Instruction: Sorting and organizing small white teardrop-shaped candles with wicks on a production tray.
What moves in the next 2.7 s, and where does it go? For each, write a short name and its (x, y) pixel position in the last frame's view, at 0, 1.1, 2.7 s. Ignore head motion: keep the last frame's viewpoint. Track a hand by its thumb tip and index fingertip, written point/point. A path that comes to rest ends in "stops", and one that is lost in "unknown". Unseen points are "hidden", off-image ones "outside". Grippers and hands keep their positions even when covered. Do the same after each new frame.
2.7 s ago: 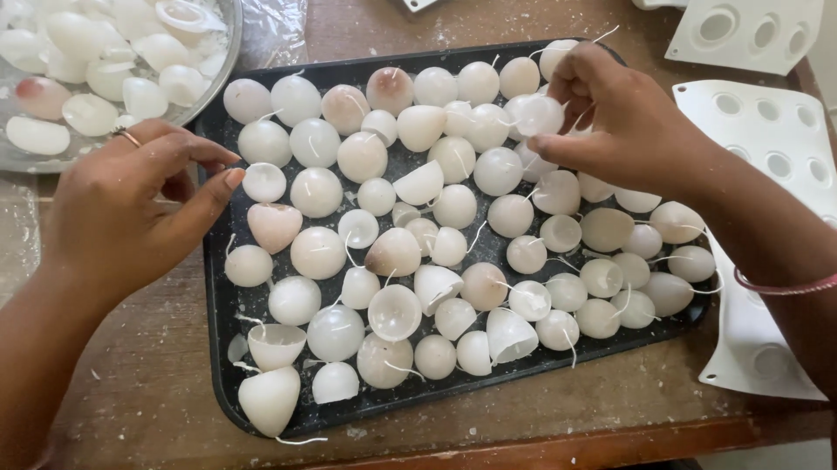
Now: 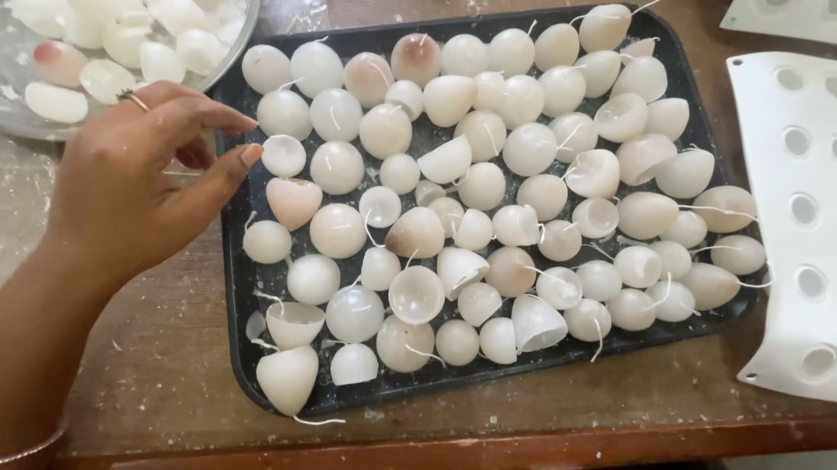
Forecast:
off-white hollow teardrop candle: (416, 294) (416, 294) (395, 296)
left hand: (253, 151)/(236, 124) (331, 229)/(326, 171) (369, 321)/(379, 287)

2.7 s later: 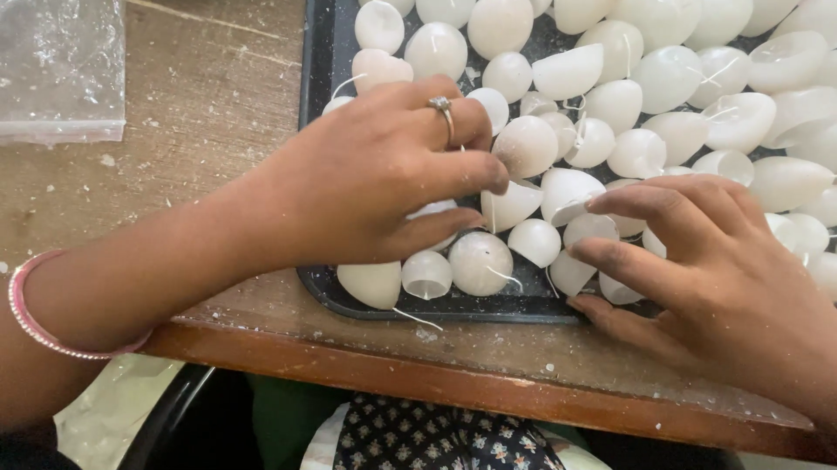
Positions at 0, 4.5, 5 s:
cream candle with brownish tip: hidden (334, 166) (333, 191)
off-white hollow teardrop candle: (510, 205) (492, 172) (492, 172)
left hand: (473, 229)/(495, 191) (373, 194)/(346, 140) (424, 79)/(412, 26)

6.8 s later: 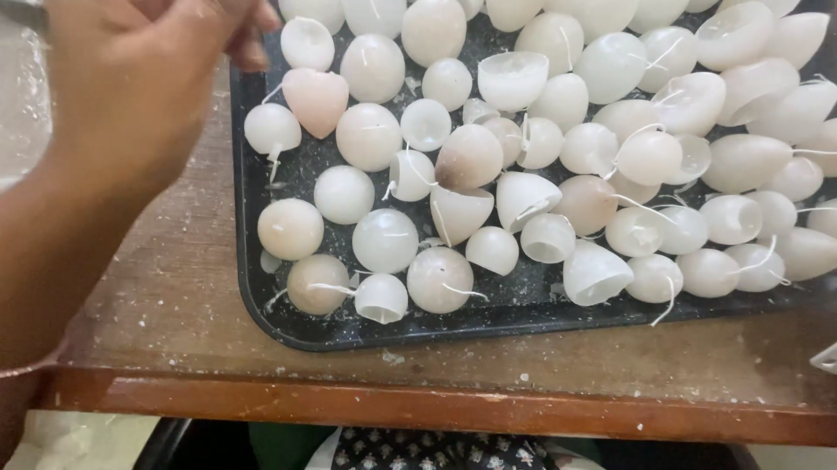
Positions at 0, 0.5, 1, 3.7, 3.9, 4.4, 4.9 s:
beige teardrop candle: (755, 89) (755, 89) (755, 89) (755, 89) (755, 89) (776, 157) (781, 132)
left hand: outside/(262, 7) (326, 47)/(330, 57) (221, 38)/outside (492, 24)/(493, 4) (411, 45)/(429, 15) (355, 61)/(360, 31) (335, 74)/(335, 56)

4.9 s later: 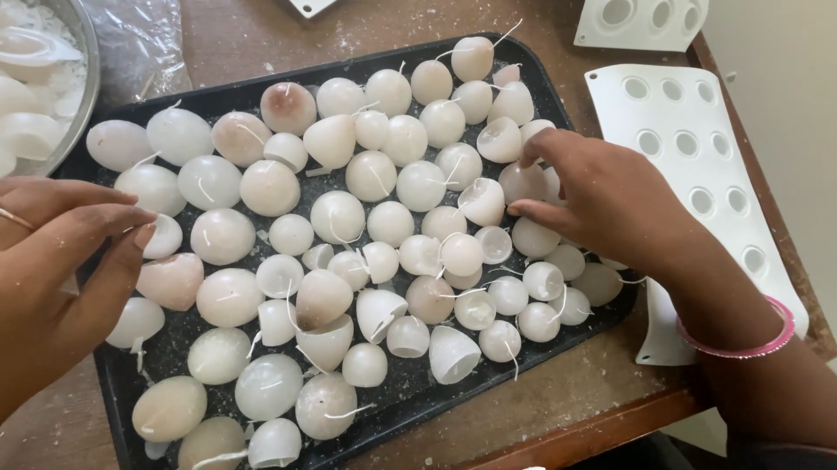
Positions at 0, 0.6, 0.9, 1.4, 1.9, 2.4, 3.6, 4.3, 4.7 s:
pinkish white teardrop candle: (481, 201) (506, 165) (476, 198) (468, 202) stops
beige teardrop candle: (524, 183) (517, 184) (514, 184) (507, 186) stops
left hand: (141, 229)/(136, 214) (157, 239)/(149, 227) (154, 236)/(151, 222) (153, 235)/(153, 218) (152, 236)/(151, 226) (152, 250)/(140, 241) (294, 283)/(296, 248) (406, 271)/(351, 239) (410, 262)/(385, 209)
right hand: (521, 208)/(532, 161) (485, 212)/(513, 146) (498, 223)/(474, 177) (496, 269)/(495, 222) (502, 255)/(486, 216) (504, 273)/(506, 235) (494, 258)/(477, 225) (500, 272)/(484, 240) (493, 275)/(481, 225)

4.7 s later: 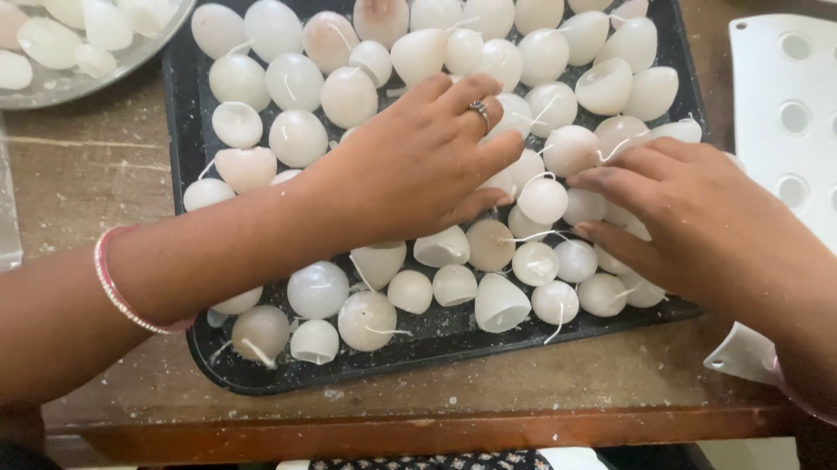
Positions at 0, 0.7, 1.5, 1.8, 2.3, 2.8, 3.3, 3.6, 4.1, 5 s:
white hollow teardrop candle: (604, 85) (604, 85) (651, 104) (632, 103) (611, 78) stops
white teardrop candle: (651, 93) (651, 93) (682, 117) (661, 86) stops
left hand: (505, 200)/(491, 139) (517, 198)/(499, 159) (631, 127)/(650, 91) (637, 99)/(627, 69) (613, 51)/(657, 35) (631, 32)/(647, 21) (642, 7)/outside (619, 2)/(633, 7) outside outside
right hand: (588, 236)/(587, 180) (671, 138)/(692, 111) (723, 107)/(726, 73) (738, 93)/(711, 73) (736, 86)/(732, 66) (767, 86)/(758, 68) (805, 65)/(804, 48) (762, 69)/(764, 55) (755, 76)/(744, 66) (710, 92)/(707, 81)

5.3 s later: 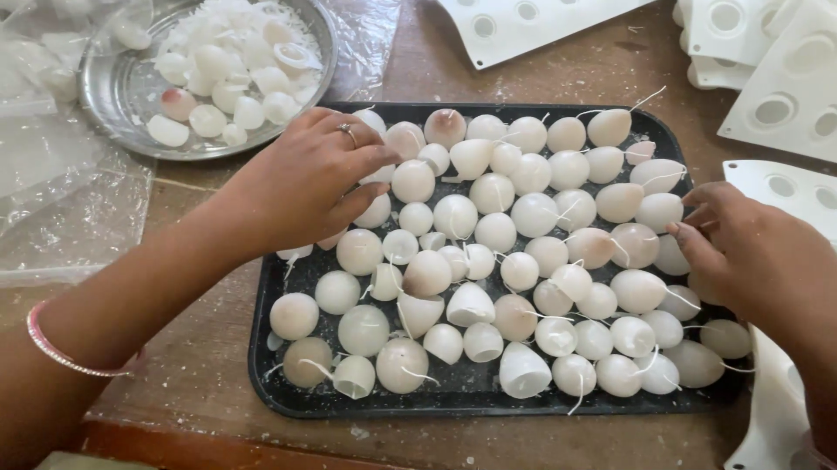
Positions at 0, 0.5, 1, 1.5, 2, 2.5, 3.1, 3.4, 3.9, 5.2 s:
small white candle: (433, 158) (426, 163) (418, 169) (416, 156) (411, 154) hidden hidden hidden hidden hidden
large ivory teardrop candle: (471, 158) (471, 158) (471, 158) (471, 158) (471, 158) (471, 158) (450, 160) stops
left hand: (382, 186)/(393, 157) (437, 164)/(436, 134) (420, 179)/(427, 157) (409, 180)/(423, 145) (411, 167)/(403, 133) (420, 162)/(391, 157) (426, 170)/(429, 155) (411, 156)/(423, 127) (366, 198)/(385, 158) (493, 131)/(492, 104)
right hand: (678, 230)/(691, 209) (667, 227)/(695, 206) (671, 219)/(696, 194) (652, 223)/(682, 198) (656, 223)/(686, 200) (660, 222)/(690, 201) (655, 223)/(684, 200) (653, 223)/(683, 201) (661, 220)/(689, 194) (656, 227)/(684, 204)

